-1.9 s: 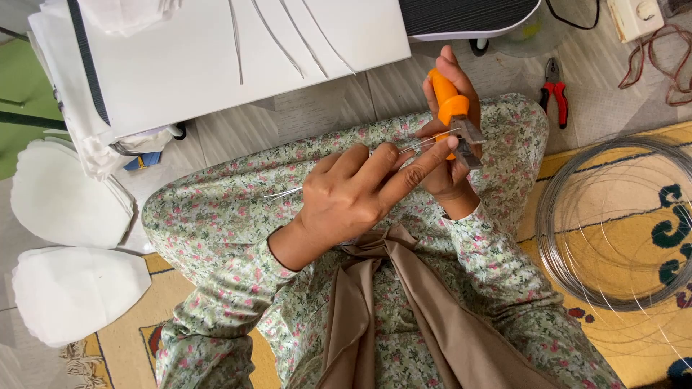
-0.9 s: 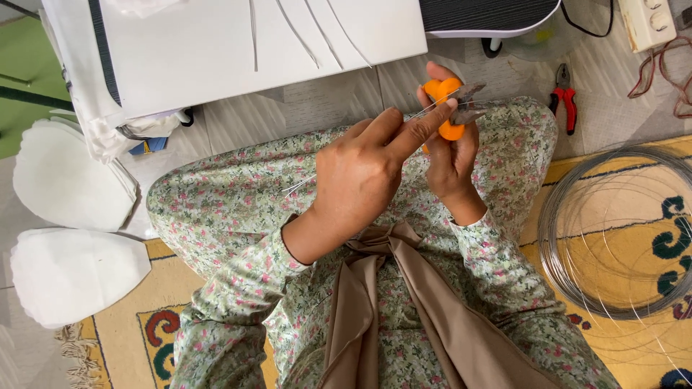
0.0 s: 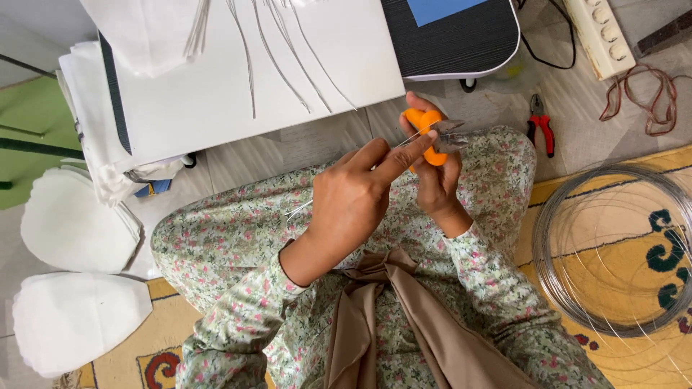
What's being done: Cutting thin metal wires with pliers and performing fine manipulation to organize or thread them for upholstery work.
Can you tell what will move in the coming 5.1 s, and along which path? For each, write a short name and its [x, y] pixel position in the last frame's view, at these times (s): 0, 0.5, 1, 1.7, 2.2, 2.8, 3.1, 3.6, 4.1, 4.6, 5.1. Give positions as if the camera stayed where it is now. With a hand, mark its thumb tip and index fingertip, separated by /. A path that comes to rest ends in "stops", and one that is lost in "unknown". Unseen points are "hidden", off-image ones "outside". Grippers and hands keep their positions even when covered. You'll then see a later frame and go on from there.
orange-handled pliers: [435, 134] [440, 133] [449, 137] [448, 110] [481, 133] [466, 113] [463, 130] [558, 112] [469, 10] [468, 22] [468, 22]
bunch of thin metal wires: [370, 165] [371, 163] [378, 168] [368, 150] [396, 165] [386, 149] [386, 145] [368, 145] [381, 151] [418, 146] [452, 145]
left hand: [388, 168]/[426, 135] [376, 163]/[428, 135] [402, 159]/[437, 144] [397, 132]/[438, 102] [433, 146]/[481, 131] [413, 130]/[457, 104] [413, 135]/[457, 106] [382, 133]/[420, 109] [415, 141]/[423, 131] [438, 140]/[449, 135] [457, 147]/[464, 136]
right hand: [419, 151]/[411, 109] [421, 138]/[419, 103] [431, 124]/[426, 120] [414, 106]/[417, 102] [448, 115]/[463, 125] [438, 110]/[442, 87] [433, 135]/[434, 123] [529, 112]/[505, 98] [449, 14]/[481, 4] [486, 130]/[474, 115] [484, 134]/[484, 112]

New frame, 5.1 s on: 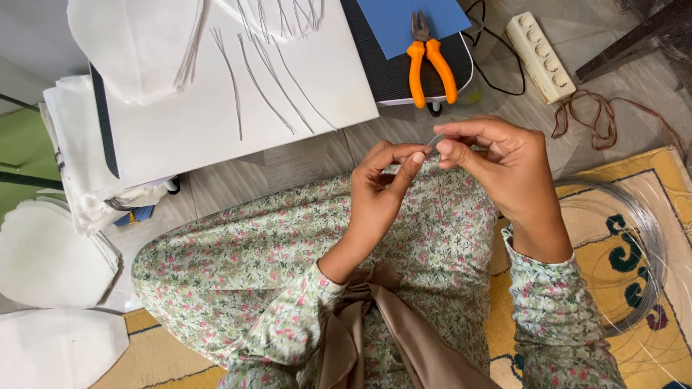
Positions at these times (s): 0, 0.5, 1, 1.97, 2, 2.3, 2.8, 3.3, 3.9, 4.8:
bunch of thin metal wires: [416, 158] [426, 148] [415, 136] [299, 98] [304, 96] [323, 120] [348, 89] [345, 83] [342, 82] [347, 85]
thin metal wire piece: hidden hidden hidden hidden hidden hidden hidden [315, 93] [305, 97] [289, 85]
left hand: [421, 159]/[426, 150] [430, 154]/[433, 144] [416, 138]/[416, 126] [277, 50]/[273, 52] [281, 48]/[276, 51] [298, 75]/[294, 78] [241, 97]/[230, 81] [247, 159]/[239, 144] [250, 167]/[243, 154] [278, 164]/[278, 153]
right hand: [441, 147]/[440, 129] [433, 131]/[437, 124] [419, 114]/[418, 106] [368, 96]/[368, 103] [361, 96]/[361, 107] [320, 109]/[329, 114] [296, 79]/[314, 79] [291, 76]/[307, 76] [290, 79]/[307, 82] [289, 39]/[295, 53]

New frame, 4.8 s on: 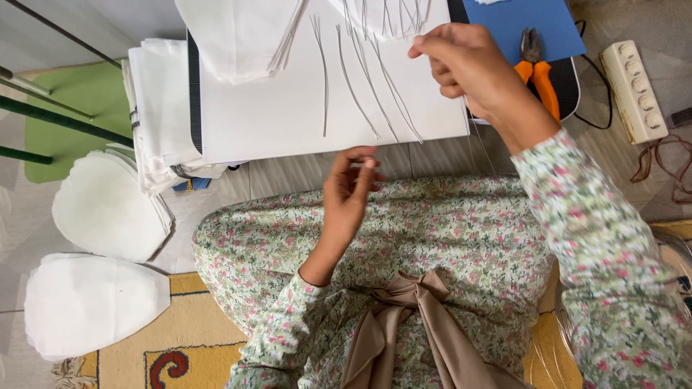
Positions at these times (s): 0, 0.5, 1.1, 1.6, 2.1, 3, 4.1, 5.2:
bunch of thin metal wires: [465, 97] [539, 127] [583, 147] [535, 142] [514, 142] [501, 160] [518, 132] [528, 139]
left hand: [372, 166]/[373, 154] [533, 150]/[536, 166] [520, 153]/[518, 116] [545, 126]/[541, 129] [514, 106]/[512, 115] [524, 110]/[524, 101] [536, 84]/[525, 88] [547, 111]/[541, 107]
right hand: [416, 41]/[417, 56] [553, 71]/[515, 75] [592, 116]/[560, 104] [526, 144]/[508, 143] [516, 151]/[518, 128] [505, 143]/[504, 135] [518, 130]/[499, 114] [517, 138]/[492, 137]

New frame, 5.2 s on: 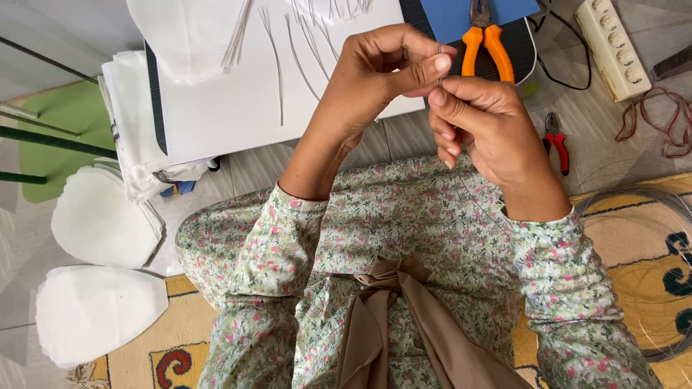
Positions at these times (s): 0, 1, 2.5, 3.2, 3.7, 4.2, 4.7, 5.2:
bunch of thin metal wires: [442, 97] [419, 66] [404, 68] [402, 58] [400, 60] [403, 72] [395, 70] [399, 76]
left hand: [447, 65]/[445, 62] outside/[398, 12] outside outside/[353, 5] outside [388, 5]/[379, 7] outside/[350, 3] [358, 1]/outside
right hand: [434, 99]/[414, 100] [427, 84]/[400, 93] [415, 104]/[398, 110] [431, 100]/[414, 97] [402, 103]/[401, 89] [404, 83]/[395, 94] [409, 113]/[397, 101] [428, 116]/[411, 123]

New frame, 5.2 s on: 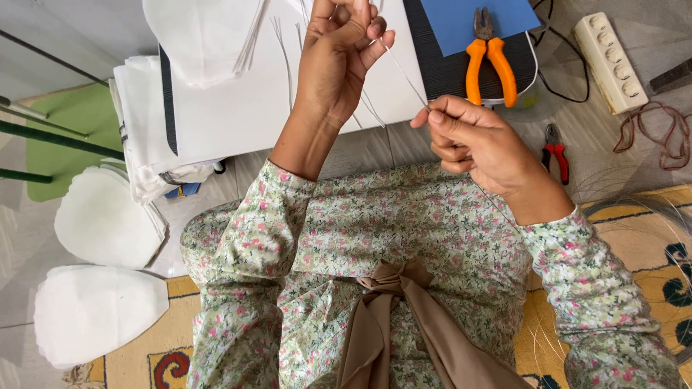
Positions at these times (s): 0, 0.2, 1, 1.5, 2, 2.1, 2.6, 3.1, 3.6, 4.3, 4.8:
bunch of thin metal wires: [409, 81] [407, 82] [419, 79] [430, 67] [441, 77] [437, 92] [413, 86] [379, 93] [370, 108] [366, 86] [375, 101]
left hand: [372, 10]/[364, 5] [372, 13]/[366, 4] [393, 16]/[400, 4] [387, 9]/outside [466, 85]/[457, 96] [451, 102]/[450, 105] [403, 88]/[418, 90] [398, 100]/[422, 102] [407, 118]/[420, 120] [406, 104]/[409, 109] [408, 122]/[417, 125]
right hand: [435, 120]/[419, 127] [434, 130]/[423, 138] [449, 135]/[437, 145] [454, 116]/[439, 123] [467, 114]/[462, 114] [464, 113]/[449, 118] [452, 122]/[449, 121] [454, 103]/[432, 110] [435, 129]/[436, 121] [524, 167]/[514, 157] outside/[608, 386]

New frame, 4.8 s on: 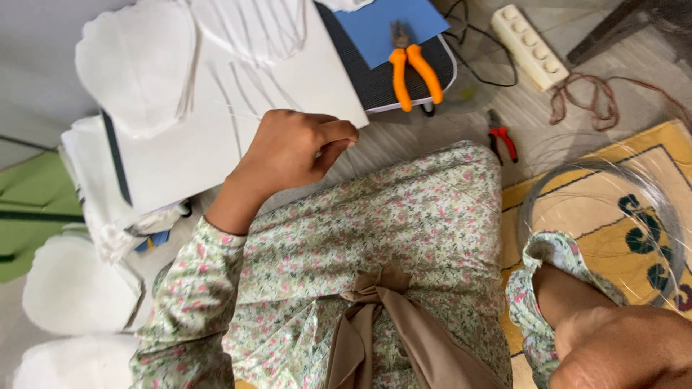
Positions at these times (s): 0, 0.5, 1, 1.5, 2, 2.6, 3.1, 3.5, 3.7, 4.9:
orange-handled pliers: [408, 62] [408, 62] [408, 62] [408, 62] [408, 62] [409, 59] [502, 88] [450, 192] [428, 185] [458, 173]
bunch of thin metal wires: [308, 128] [301, 137] [301, 136] [300, 139] [305, 144] [310, 156] [326, 123] [338, 88] [335, 108] [374, 148]
left hand: [343, 140]/[352, 142] [336, 148]/[347, 149] [336, 144]/[347, 145] [337, 148]/[347, 150] [342, 152]/[353, 152] [338, 157]/[345, 161] [350, 125]/[354, 146] [364, 90]/[369, 97] [381, 107]/[387, 112] [440, 144]/[437, 143]
right hand: [568, 363]/[549, 351] [402, 198]/[406, 201] [393, 197]/[396, 198] [382, 310]/[397, 317] [444, 105]/[447, 113] [391, 69]/[423, 62] [490, 116]/[482, 94] [436, 207]/[428, 202] [416, 196]/[410, 171] [435, 186]/[436, 181]

